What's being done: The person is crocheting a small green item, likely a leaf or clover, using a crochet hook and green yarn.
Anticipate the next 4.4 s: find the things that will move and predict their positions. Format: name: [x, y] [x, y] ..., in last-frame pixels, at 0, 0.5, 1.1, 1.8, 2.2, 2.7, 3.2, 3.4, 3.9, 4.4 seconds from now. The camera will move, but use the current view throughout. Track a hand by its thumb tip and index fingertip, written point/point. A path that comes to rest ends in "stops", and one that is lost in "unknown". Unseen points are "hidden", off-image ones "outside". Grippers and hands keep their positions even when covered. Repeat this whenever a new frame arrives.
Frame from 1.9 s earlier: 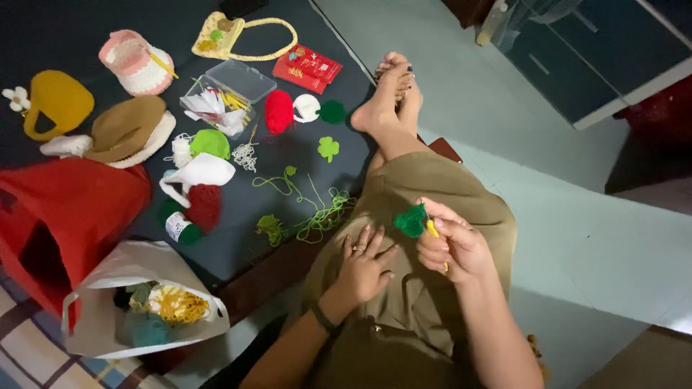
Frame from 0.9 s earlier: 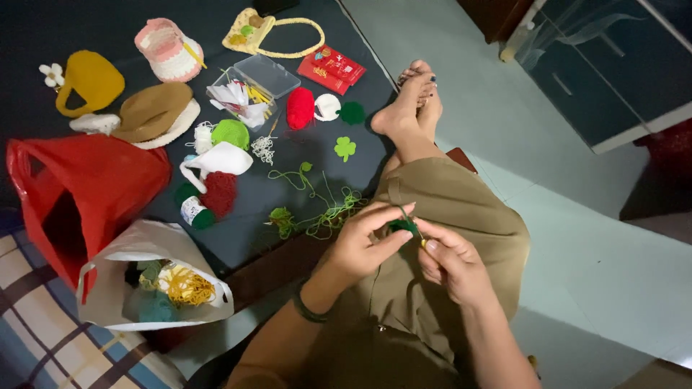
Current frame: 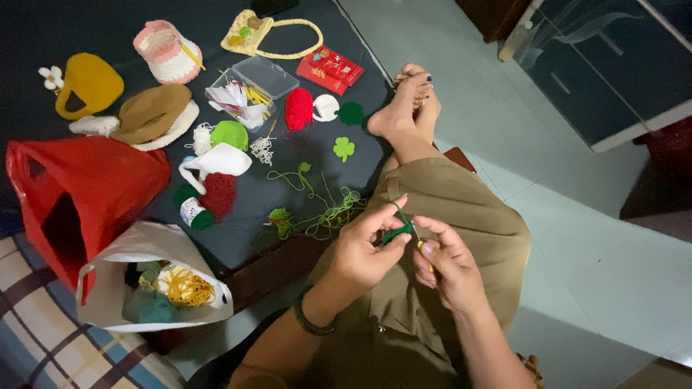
dark green crochet piece: [396, 232] [398, 231] [395, 241] [389, 246] [399, 242] hidden hidden hidden hidden [401, 239]
left hand: [407, 239]/[403, 201] [407, 238]/[406, 220] [404, 247]/[403, 208] [397, 243]/[404, 217] [400, 242]/[412, 217] [399, 242]/[413, 216] [400, 246]/[415, 218] [401, 245]/[413, 215] [400, 238]/[407, 206] [401, 241]/[408, 209]
right hand: [428, 246]/[418, 215] [439, 246]/[434, 217] [429, 259]/[420, 236] [434, 269]/[413, 238] [431, 268]/[414, 239] [440, 273]/[413, 241] [442, 272]/[416, 241] [438, 271]/[415, 236] [420, 268]/[410, 234] [423, 266]/[416, 236]

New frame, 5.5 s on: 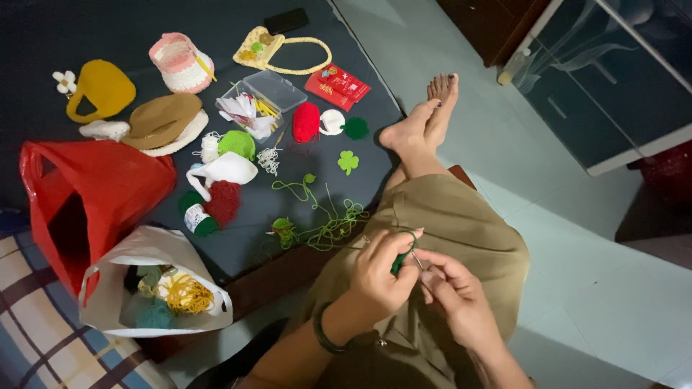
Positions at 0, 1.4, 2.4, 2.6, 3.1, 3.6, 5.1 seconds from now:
dark green crochet piece: [399, 261] [401, 261] [388, 261] [320, 253] [179, 296] [188, 282] [193, 275]
yellow-handled crochet hook: [423, 270] [424, 268] [410, 271] [352, 273] [225, 283] [229, 277] [239, 274]
left hand: [409, 259]/[417, 232] [409, 259]/[413, 230] [400, 263]/[398, 225] [336, 257]/[324, 224] [192, 274]/[156, 261] [202, 267]/[174, 252] [211, 264]/[182, 247]
right hand: [429, 279]/[416, 256] [429, 279]/[420, 253] [410, 284]/[418, 254] [396, 277]/[397, 249] [429, 228]/[431, 219] [392, 252]/[394, 242] [416, 242]/[424, 222]

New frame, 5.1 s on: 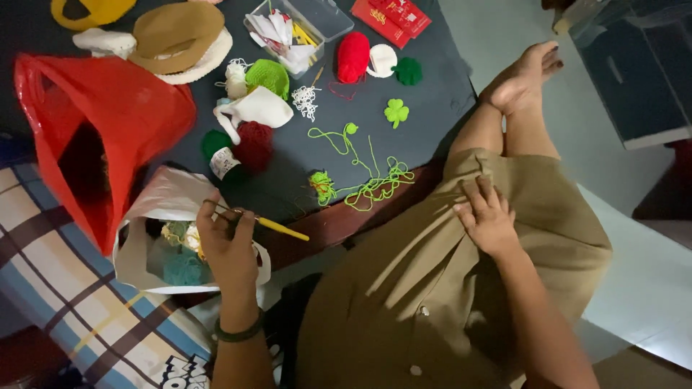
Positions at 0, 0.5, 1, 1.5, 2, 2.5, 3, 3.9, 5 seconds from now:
dark green crochet piece: [230, 225] [249, 213] [255, 224] [258, 225] [251, 207] [264, 196] [259, 203] [297, 227] [298, 229]
yellow-handled crochet hook: [280, 228] [292, 221] [296, 240] [303, 239] [295, 218] [307, 201] [303, 206] [328, 249] [325, 252]
loose light green yarn strand: [377, 186] [377, 186] [377, 186] [377, 186] [377, 186] [377, 186] [387, 153] [314, 110] [315, 68]
small light green yarn clump: [321, 186] [321, 186] [321, 186] [321, 186] [321, 186] [367, 107] [347, 50] stops
left hand: [250, 214]/[217, 192] [266, 205]/[235, 181] [272, 224]/[252, 206] [275, 223]/[257, 202] [265, 203]/[247, 183] [281, 184]/[255, 168] [276, 193]/[246, 176] [312, 229]/[307, 203] [311, 230]/[304, 210]
right hand: [456, 207]/[465, 187] [470, 178]/[494, 178] [439, 128]/[453, 110] [388, 166]/[393, 161] [417, 148]/[425, 125] [373, 144]/[366, 125] [395, 142]/[438, 124] [327, 153]/[316, 117] [358, 77]/[364, 75]

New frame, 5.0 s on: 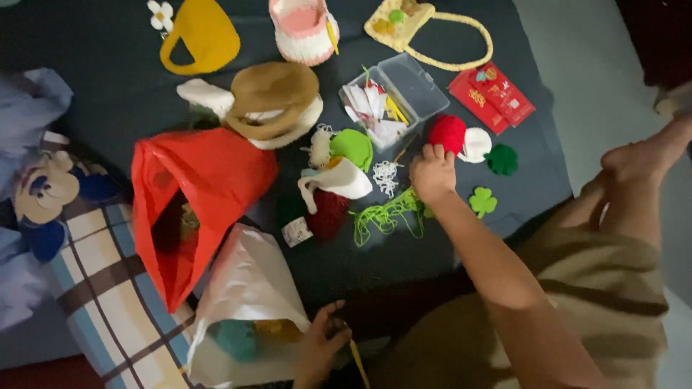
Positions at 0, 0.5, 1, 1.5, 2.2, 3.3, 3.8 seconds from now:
dark green crochet piece: [333, 327] [334, 320] [337, 303] [297, 297] outside outside outside
yellow-handled crochet hook: [358, 361] [352, 343] [363, 338] [323, 338] outside outside outside
gold yarn needle: [401, 153] [407, 153] [438, 111] [336, 343] hidden hidden hidden
tangled white yarn scrap: [385, 177] [385, 177] [409, 158] outside stops
left hand: [347, 333]/[342, 303] [346, 327]/[341, 297] [351, 311]/[344, 278] [318, 306]/[311, 282] outside outside outside
right hand: [415, 167]/[420, 165] [414, 163]/[415, 162] [440, 122]/[442, 104] [459, 167]/[452, 158] outside outside outside

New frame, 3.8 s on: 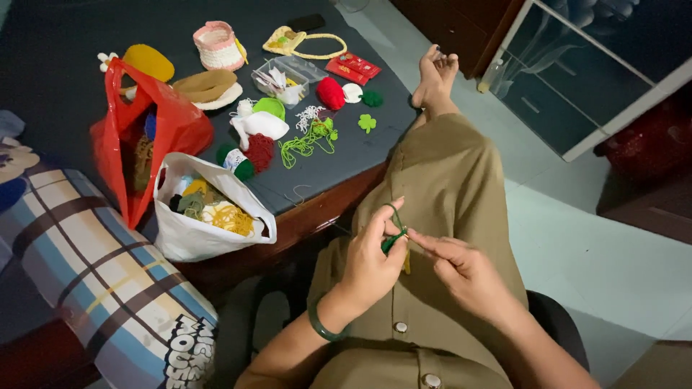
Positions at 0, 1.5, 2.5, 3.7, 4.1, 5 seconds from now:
dark green crochet piece: [390, 242] [414, 243] [410, 241] [300, 174] [314, 186] [377, 211]
yellow-handled crochet hook: [408, 261] hidden [434, 257] [350, 176] [360, 195] [400, 216]
gold yarn needle: [414, 240] [433, 239] [436, 241] [420, 208] [373, 146] [339, 151]
left hand: [401, 241]/[400, 201] [422, 239]/[427, 204] [422, 238]/[426, 204] [320, 159]/[276, 128] [333, 177]/[300, 151] [381, 209]/[371, 176]
right hand: [439, 263]/[413, 243] [452, 264]/[432, 246] [453, 257]/[431, 243] [437, 173]/[436, 178] [388, 127]/[400, 131] [407, 221]/[391, 198]

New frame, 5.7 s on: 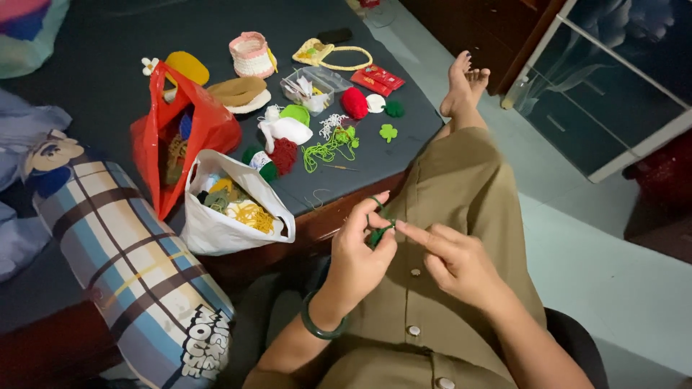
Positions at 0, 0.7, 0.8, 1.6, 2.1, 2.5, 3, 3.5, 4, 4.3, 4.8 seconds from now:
dark green crochet piece: [378, 234] [377, 242] [379, 243] [385, 232] [389, 225] [411, 237] [407, 236] [389, 238] [388, 245] [386, 240] [399, 240]
yellow-handled crochet hook: hidden hidden hidden [409, 244] [418, 239] [419, 237] [426, 237] [427, 248] [429, 260] [430, 261] [435, 252]
left hand: [386, 234]/[384, 196] [387, 237]/[391, 203] [387, 236]/[394, 204] [392, 227]/[412, 214] [397, 219]/[390, 190] [406, 223]/[418, 201] [411, 234]/[393, 192] [399, 243]/[388, 192] [399, 246]/[401, 202] [396, 247]/[399, 204] [409, 249]/[404, 202]
right hand: [433, 249]/[403, 227] [432, 255]/[403, 233] [431, 256]/[403, 231] [412, 251]/[395, 231] [421, 245]/[406, 221] [424, 241]/[410, 220] [427, 242]/[417, 224] [439, 264]/[416, 232] [438, 270]/[414, 243] [436, 268]/[411, 247] [443, 257]/[423, 232]

